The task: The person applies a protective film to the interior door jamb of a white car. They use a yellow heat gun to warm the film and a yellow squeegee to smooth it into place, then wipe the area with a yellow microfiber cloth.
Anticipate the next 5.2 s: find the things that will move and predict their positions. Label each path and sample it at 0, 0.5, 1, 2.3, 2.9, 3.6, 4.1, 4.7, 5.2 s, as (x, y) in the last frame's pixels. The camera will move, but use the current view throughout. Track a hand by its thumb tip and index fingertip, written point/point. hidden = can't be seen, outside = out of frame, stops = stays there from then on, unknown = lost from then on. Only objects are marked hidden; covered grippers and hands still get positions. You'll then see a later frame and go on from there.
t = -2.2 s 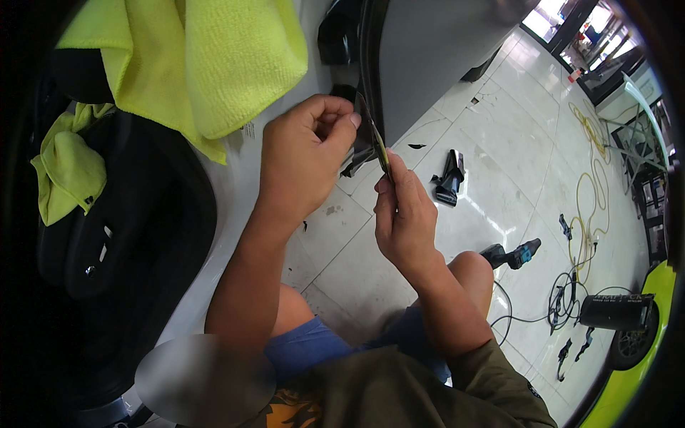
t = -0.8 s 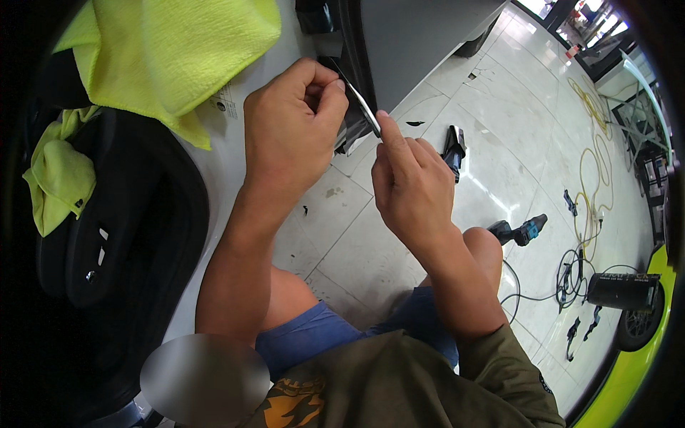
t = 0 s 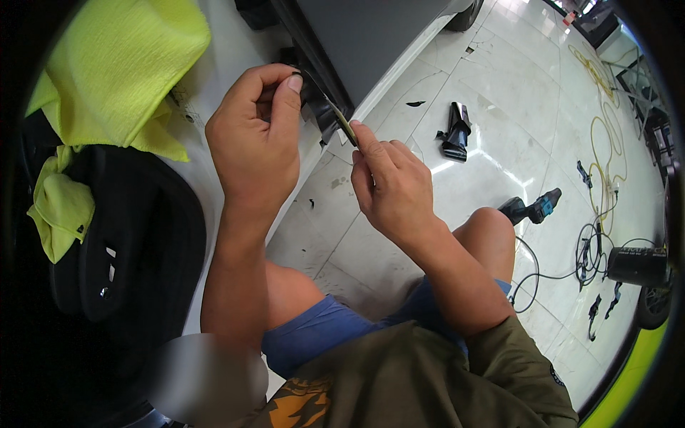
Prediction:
slim utility knife: (344, 123) (346, 132) (346, 141) (347, 147) (366, 145) (338, 146) (332, 140) (332, 141) (330, 146)
strip of black film: (301, 79) (293, 84) (300, 94) (290, 103) (310, 105) (303, 119) (302, 118) (301, 119) (294, 123)
left hand: (293, 80)/(295, 76) (288, 84)/(287, 80) (284, 88)/(285, 77) (266, 97)/(268, 85) (319, 119)/(270, 75) (302, 113)/(294, 103) (297, 111)/(292, 117) (292, 116)/(289, 117) (282, 126)/(276, 125)
right hand: (362, 157)/(354, 122) (360, 161)/(356, 130) (356, 172)/(356, 144) (357, 174)/(360, 156) (367, 167)/(371, 150) (351, 171)/(354, 147) (350, 170)/(352, 143) (346, 167)/(347, 143) (343, 167)/(344, 149)

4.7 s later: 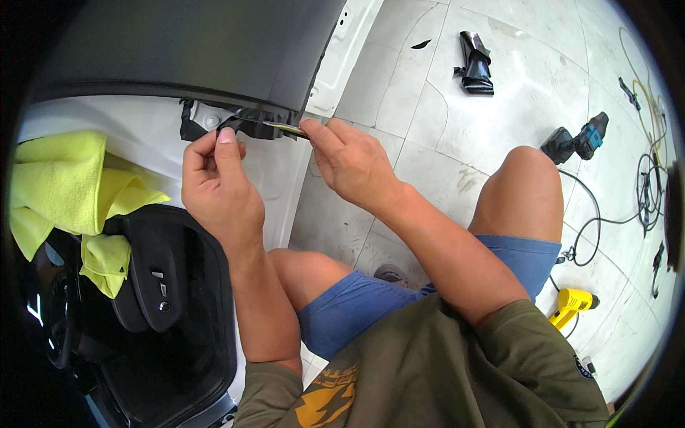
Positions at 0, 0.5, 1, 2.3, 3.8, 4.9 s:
slim utility knife: (291, 129) (301, 131) (306, 131) (317, 135) (380, 147) (451, 181)
strip of black film: (246, 125) (241, 131) (240, 139) (404, 112) (394, 195) (394, 195)
left hand: (224, 133)/(226, 133) (220, 145)/(220, 144) (211, 161)/(212, 160) (337, 175)/(318, 163) (367, 221)/(356, 220) (297, 115)/(292, 119)
right hand: (318, 149)/(306, 125) (323, 146)/(314, 129) (323, 144)/(318, 132) (349, 140)/(348, 128) (393, 153)/(403, 156) (402, 155)/(404, 151)

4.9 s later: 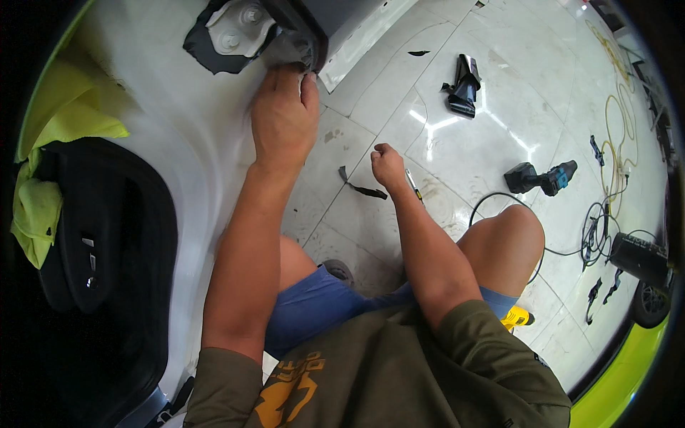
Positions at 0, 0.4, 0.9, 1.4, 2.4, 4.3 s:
yellow microfiber cloth: (36, 217) (36, 217) (36, 217) (37, 205) hidden (38, 196)
left hand: (310, 75)/(302, 78) (333, 73)/(327, 72) (369, 82)/(368, 78) (378, 83)/(372, 71) (305, 80)/(291, 84) (181, 253)/(133, 209)
right hand: (376, 151)/(377, 147) (405, 123)/(398, 119) (132, 184)/(120, 173) (37, 222)/(33, 198) (589, 305)/(591, 296) (254, 205)/(251, 143)

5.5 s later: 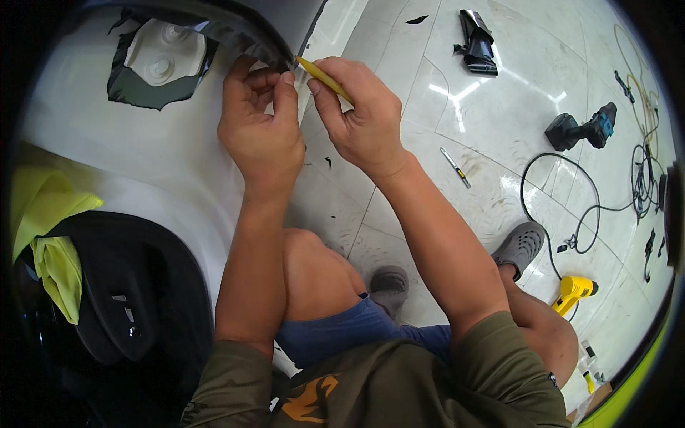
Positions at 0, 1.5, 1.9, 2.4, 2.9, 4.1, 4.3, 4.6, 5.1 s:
yellow squeegee: (324, 79) (391, 118) (445, 184) hidden hidden hidden hidden (410, 210) (410, 210)
left hand: (289, 78)/(261, 56) (281, 67)/(262, 68) (275, 66)/(258, 59) (282, 71)/(274, 80) (280, 78)/(277, 75) (285, 71)/(274, 71) (284, 74)/(281, 75) (277, 78)/(269, 65) (275, 75)/(262, 58)
right hand: (314, 87)/(318, 69) (387, 99)/(393, 93) (445, 170)/(453, 166) (327, 68)/(332, 47) (295, 72)/(313, 51) (303, 70)/(313, 51) (294, 69)/(312, 60) (291, 67)/(309, 58) (286, 67)/(299, 53)

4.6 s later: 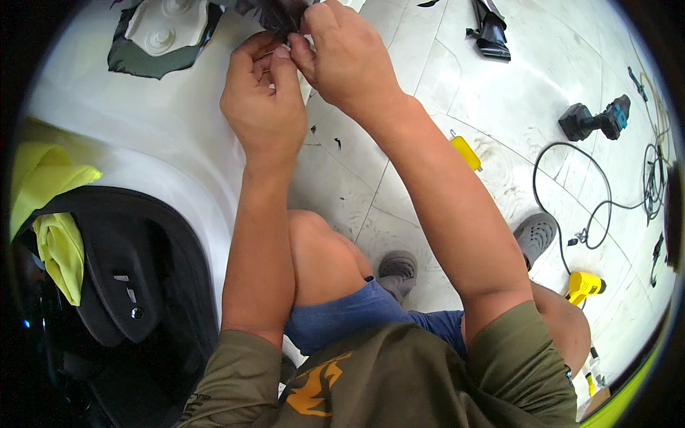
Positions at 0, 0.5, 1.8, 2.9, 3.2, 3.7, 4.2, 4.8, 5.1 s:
slim utility knife: (472, 140) (472, 140) (472, 140) (432, 165) (412, 114) (319, 77) (297, 65) stops
left hand: (281, 51)/(273, 39) (279, 49)/(265, 33) (287, 45)/(272, 48) (291, 64)/(268, 43) (287, 53)/(267, 32) (281, 45)/(267, 37) (285, 46)/(267, 35) stops
right hand: (295, 40)/(313, 31) (290, 41)/(303, 27) (472, 129)/(473, 129) (439, 172)/(442, 170) (411, 130)/(414, 121) (314, 103)/(314, 90) (289, 90)/(296, 80) stops

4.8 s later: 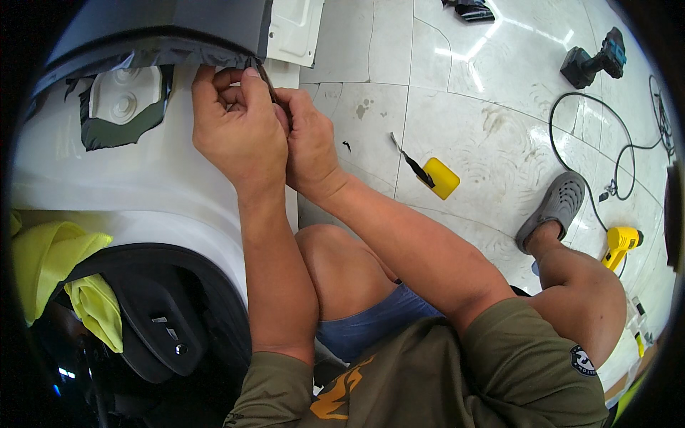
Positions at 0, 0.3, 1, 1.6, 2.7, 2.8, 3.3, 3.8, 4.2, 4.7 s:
slim utility knife: (268, 83) (268, 84) (265, 84) (263, 89) (274, 40) (274, 40) (287, 57) (282, 63) (280, 64) (373, 38)
left hand: (253, 69)/(236, 65) (253, 69)/(236, 64) (252, 69)/(233, 64) (250, 72)/(231, 63) (246, 70)/(215, 61) (245, 73)/(222, 64) (250, 78)/(230, 72) (248, 70)/(235, 68) (244, 73)/(235, 65) (266, 88)/(264, 77)
right hand: (271, 112)/(276, 97) (270, 110)/(275, 99) (269, 111)/(274, 102) (270, 115)/(275, 106) (257, 64)/(276, 42) (257, 65)/(275, 42) (267, 72)/(277, 68) (258, 66)/(266, 74) (256, 66)/(264, 82) (360, 52)/(353, 57)

